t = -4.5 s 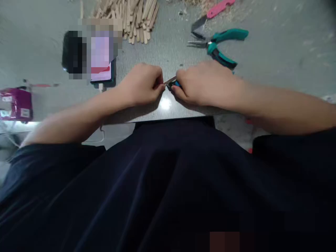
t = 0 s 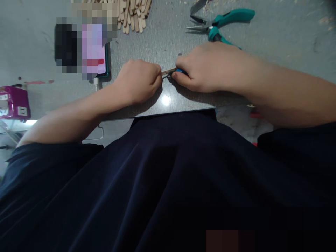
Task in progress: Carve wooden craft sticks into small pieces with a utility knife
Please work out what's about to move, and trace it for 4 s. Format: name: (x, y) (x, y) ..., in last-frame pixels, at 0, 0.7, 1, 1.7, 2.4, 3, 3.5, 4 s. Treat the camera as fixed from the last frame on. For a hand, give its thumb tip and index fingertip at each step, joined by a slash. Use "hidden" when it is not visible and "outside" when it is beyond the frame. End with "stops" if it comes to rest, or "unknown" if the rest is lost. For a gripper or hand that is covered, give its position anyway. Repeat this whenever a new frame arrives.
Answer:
blue and black utility knife: (179, 71) (176, 72) (178, 69) (189, 49) (185, 68) (180, 73) stops
left hand: (158, 75)/(153, 85) (160, 75)/(151, 84) (159, 73)/(155, 87) (175, 82)/(171, 86) (161, 76)/(156, 85) (163, 78)/(156, 87) (162, 77)/(156, 86) (161, 77)/(157, 85)
right hand: (174, 76)/(184, 77) (168, 77)/(185, 81) (168, 75)/(186, 80) (167, 68)/(175, 68) (176, 74)/(182, 75) (171, 81)/(181, 83) (170, 81)/(180, 83) (171, 80)/(179, 81)

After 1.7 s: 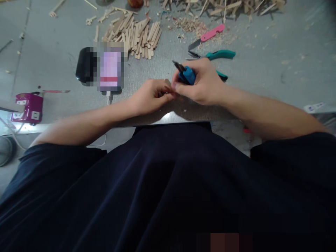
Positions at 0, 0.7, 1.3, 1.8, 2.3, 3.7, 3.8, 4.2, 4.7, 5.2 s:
blue and black utility knife: (188, 75) (185, 88) (181, 91) (181, 91) (180, 91) (181, 92) (181, 92) (180, 94) (178, 93) (176, 93)
wooden craft stick: (169, 85) (170, 89) (171, 91) (171, 91) (171, 91) (171, 92) (171, 92) (171, 93) (172, 89) (170, 87)
left hand: (176, 97)/(173, 101) (165, 92)/(160, 99) (166, 94)/(160, 101) (166, 93)/(159, 100) (165, 93)/(160, 99) (164, 95)/(160, 101) (166, 95)/(161, 101) (166, 97)/(166, 103) (166, 98)/(163, 101) (165, 97)/(163, 101)
right hand: (171, 87)/(177, 88) (177, 92)/(182, 92) (173, 97)/(181, 98) (172, 97)/(180, 99) (172, 96)/(179, 97) (174, 98)/(180, 98) (174, 98)/(180, 98) (174, 97)/(183, 99) (173, 97)/(181, 96) (171, 96)/(179, 94)

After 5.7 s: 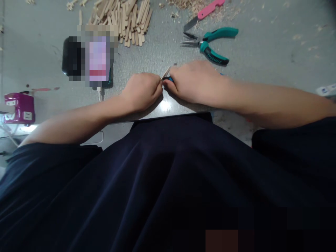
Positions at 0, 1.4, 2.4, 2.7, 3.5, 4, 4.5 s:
blue and black utility knife: (170, 79) (184, 68) (179, 83) (177, 94) (177, 95) hidden hidden
wooden craft stick: (165, 75) (157, 55) (164, 91) (166, 94) (167, 95) (166, 97) (165, 99)
left hand: (159, 83)/(155, 93) (146, 47)/(155, 69) (153, 114)/(162, 105) (158, 113)/(164, 108) (157, 118)/(169, 110) (153, 115)/(162, 113) (151, 112)/(160, 112)
right hand: (165, 83)/(173, 81) (169, 72)/(168, 66) (168, 90)/(177, 93) (171, 98)/(179, 104) (171, 98)/(178, 103) unknown

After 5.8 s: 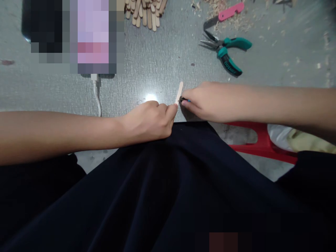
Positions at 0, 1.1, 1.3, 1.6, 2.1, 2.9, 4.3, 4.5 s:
blue and black utility knife: (187, 101) (183, 102) (181, 102) (186, 86) (189, 74) (199, 100) (205, 107) (206, 104)
wooden craft stick: (178, 95) (182, 94) (181, 94) (182, 71) (165, 56) (191, 48) (186, 60) (192, 55)
left hand: (162, 114)/(164, 116) (163, 120)/(167, 119) (165, 120)/(167, 116) (176, 94)/(169, 94) (161, 78)/(149, 88) (192, 67)/(167, 88) (184, 76)/(167, 89) (188, 73)/(169, 89)
right hand: (182, 103)/(187, 109) (197, 110)/(195, 116) (196, 108)/(193, 116) (189, 93)/(188, 94) (179, 74)/(178, 86) (180, 67)/(181, 75) (176, 77)/(183, 81) (178, 75)/(184, 83)

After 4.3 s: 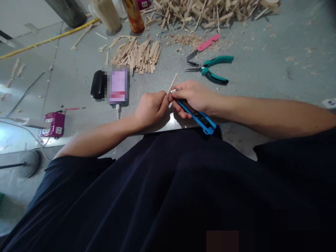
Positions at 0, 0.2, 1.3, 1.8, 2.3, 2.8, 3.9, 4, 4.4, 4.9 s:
blue and black utility knife: (195, 115) (194, 112) (192, 111) (194, 109) (193, 106) (194, 105) (194, 114) (196, 113) (197, 109) (197, 109)
left hand: (171, 95)/(164, 106) (169, 94)/(163, 106) (171, 91)/(166, 99) stops
right hand: (167, 97)/(171, 99) (168, 95)/(170, 100) (169, 92)/(170, 97) (164, 94)/(173, 100) (167, 85)/(171, 96) (171, 85)/(172, 94) (167, 95)/(170, 101) (168, 96)/(170, 101) (166, 96)/(172, 102) (164, 101)/(173, 106)

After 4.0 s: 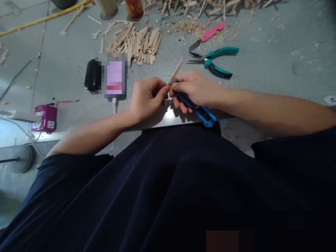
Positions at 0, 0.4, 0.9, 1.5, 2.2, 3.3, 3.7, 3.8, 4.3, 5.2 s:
blue and black utility knife: (197, 109) (199, 104) (199, 104) (196, 103) (197, 101) (180, 72) (180, 75) (180, 74) (179, 76) (183, 67)
wooden craft stick: (175, 73) (176, 73) (179, 75) (177, 70) (175, 67) (164, 57) (164, 59) (165, 60) (165, 61) (173, 71)
left hand: (172, 85)/(166, 93) (176, 83)/(164, 92) (176, 86)/(164, 92) (177, 83)/(166, 91) (176, 84)/(165, 89) (157, 78)/(159, 77) (159, 77)/(160, 78) (159, 79)/(159, 79) (159, 80)/(158, 80) (163, 85)/(161, 87)
right hand: (168, 89)/(171, 95) (166, 89)/(173, 97) (164, 95)/(174, 100) (164, 92)/(174, 91) (159, 85)/(173, 92) (174, 78)/(175, 72) (180, 81)/(180, 74) (182, 79)/(181, 72) (182, 82)/(181, 77) (181, 70)/(185, 67)

